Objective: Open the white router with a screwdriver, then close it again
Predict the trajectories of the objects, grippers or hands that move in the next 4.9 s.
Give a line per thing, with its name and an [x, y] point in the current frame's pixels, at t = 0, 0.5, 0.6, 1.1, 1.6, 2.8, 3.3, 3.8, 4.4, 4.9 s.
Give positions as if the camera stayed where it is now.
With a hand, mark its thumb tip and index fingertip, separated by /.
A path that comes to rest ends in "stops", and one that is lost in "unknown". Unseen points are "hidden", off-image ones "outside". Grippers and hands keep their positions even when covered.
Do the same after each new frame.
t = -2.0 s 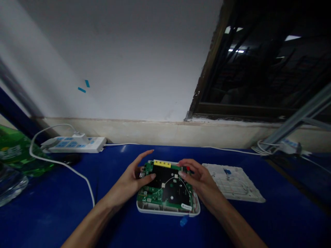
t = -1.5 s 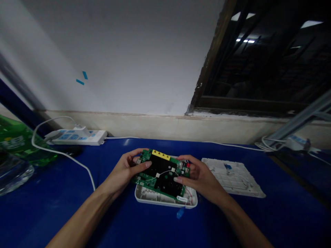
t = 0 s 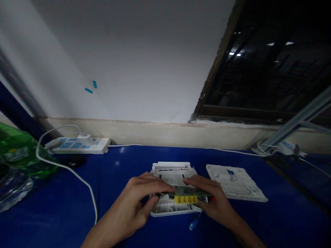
green circuit board: [184, 194] [182, 194] [181, 193] [182, 190] [182, 191] [171, 184] [169, 186] [171, 187] [172, 191] [171, 191]
blue fiber connector: [194, 223] [195, 222] [195, 223] [196, 221] [199, 217] [200, 220] [196, 222] [197, 223] [196, 225] [198, 222]
left hand: [158, 194]/[176, 191] [156, 194]/[172, 203] [155, 193]/[171, 201] [156, 189]/[168, 191] [159, 192]/[169, 190] [163, 177]/[159, 174] [163, 177]/[160, 175] [163, 176]/[161, 173] [163, 175]/[163, 171] [163, 177]/[160, 176]
right hand: [191, 197]/[183, 180] [188, 201]/[185, 175] [189, 200]/[185, 174] [190, 194]/[187, 174] [192, 196]/[187, 176] [192, 187]/[192, 191] [193, 182]/[192, 184] [195, 184]/[191, 185] [190, 181]/[187, 176] [185, 177]/[184, 176]

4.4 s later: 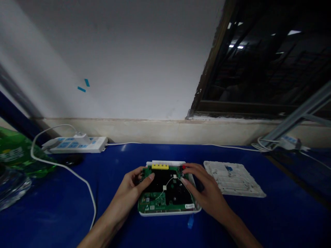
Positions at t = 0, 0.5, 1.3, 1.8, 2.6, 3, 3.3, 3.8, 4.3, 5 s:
blue fiber connector: [190, 222] [192, 218] [193, 214] [191, 217] [191, 219] [192, 219] [191, 221] [192, 222] [191, 223] [186, 222]
left hand: [157, 173]/[158, 169] [157, 175]/[155, 174] [148, 171]/[147, 162] [149, 173]/[151, 166] [149, 173]/[150, 167] [149, 185]/[151, 167] [149, 186]/[152, 167] [150, 190]/[153, 167] [152, 191]/[155, 168] [162, 208]/[163, 170]
right hand: [186, 178]/[183, 173] [181, 174]/[180, 173] [184, 172]/[182, 173] [181, 174]/[179, 176] [181, 173]/[179, 176] [182, 173]/[181, 177] [182, 174]/[181, 177] [182, 176]/[181, 177] [183, 175]/[181, 177] [186, 201]/[176, 177]

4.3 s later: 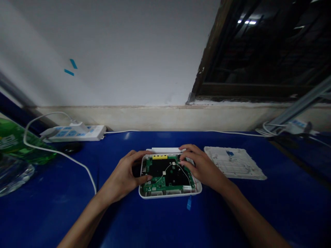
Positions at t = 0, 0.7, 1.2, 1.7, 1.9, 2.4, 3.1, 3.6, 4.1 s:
white router body: [170, 174] [170, 174] [171, 174] [170, 173] [169, 172] [171, 185] stops
white vented router cover: [234, 163] [234, 163] [234, 163] [234, 163] [235, 163] [210, 153] [147, 150] [148, 152] [156, 158]
blue fiber connector: [189, 203] [185, 202] [186, 203] [186, 204] [186, 204] [186, 204] [186, 203] [181, 157] [175, 149]
left hand: [151, 175]/[153, 154] [161, 190]/[161, 155] [159, 189]/[162, 154] [199, 199]/[203, 164] [206, 193]/[206, 166] [180, 155]/[179, 139] [130, 142]/[128, 132] [131, 142]/[131, 133] [138, 145]/[138, 136]
right hand: [182, 160]/[180, 162] [184, 184]/[175, 162] [189, 177]/[179, 160] [225, 151]/[225, 149] [232, 159]/[233, 158] [214, 150]/[211, 149] [190, 207]/[186, 191] [185, 161]/[183, 165] [183, 154]/[179, 152]

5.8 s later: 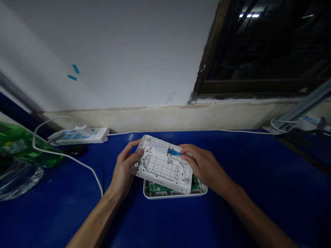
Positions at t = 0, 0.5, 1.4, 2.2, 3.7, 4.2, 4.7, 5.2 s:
white router body: [175, 193] [175, 193] [175, 193] [175, 193] [175, 193] [175, 193] [174, 176] [174, 175]
white vented router cover: [163, 165] [162, 166] [163, 167] [160, 162] [168, 177] [173, 170] [174, 175] [174, 175]
left hand: [145, 148]/[145, 141] [144, 149]/[145, 142] [143, 147]/[144, 142] [142, 145]/[143, 136] [156, 154]/[146, 138] [150, 148]/[147, 137] [162, 167]/[166, 158] [161, 168]/[166, 154]
right hand: [183, 155]/[180, 155] [182, 157]/[180, 158] [182, 160]/[180, 161] [181, 156]/[178, 158] [188, 198]/[177, 157] [191, 196]/[179, 157] [189, 203]/[177, 160] [187, 193]/[179, 157]

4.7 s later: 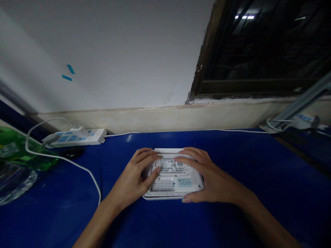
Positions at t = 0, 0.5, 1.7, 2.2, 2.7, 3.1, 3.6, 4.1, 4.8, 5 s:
red and blue screwdriver: hidden hidden [203, 169] [203, 169] [203, 169] [203, 169] [187, 171] [189, 152] [187, 162] [182, 166]
left hand: [160, 168]/[164, 159] [159, 169]/[163, 155] [160, 192]/[164, 156] [160, 191]/[166, 158] [192, 204]/[197, 160] [189, 192]/[189, 155] [184, 170]/[188, 167] [165, 159]/[173, 150] [170, 169]/[183, 160] [172, 170]/[184, 162]
right hand: [188, 205]/[176, 161] [185, 194]/[177, 158] [191, 197]/[181, 156] [194, 176]/[188, 151] [205, 163]/[208, 160] [206, 175]/[209, 173] [194, 179]/[197, 176] [202, 161]/[197, 155] [201, 165]/[197, 160] [199, 166]/[195, 163]

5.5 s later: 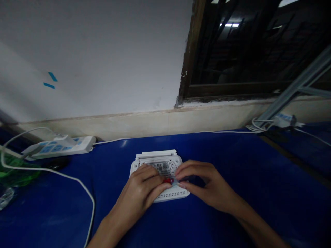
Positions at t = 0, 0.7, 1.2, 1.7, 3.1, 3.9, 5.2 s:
red and blue screwdriver: [170, 180] [201, 150] [217, 161] [213, 161] [204, 164] [216, 166] [204, 176]
small screw: hidden [200, 168] [200, 168] [196, 162] [187, 165] [199, 169] [186, 183]
left hand: [170, 183]/[168, 186] [158, 171]/[163, 159] [170, 185]/[177, 173] [172, 185]/[178, 174] [174, 189]/[178, 174] [176, 200]/[178, 173] [173, 199]/[177, 172]
right hand: [180, 184]/[176, 181] [197, 155]/[197, 152] [213, 162]/[212, 163] [208, 161]/[208, 162] [200, 165]/[201, 166] [213, 167]/[212, 169] [199, 178]/[200, 178]

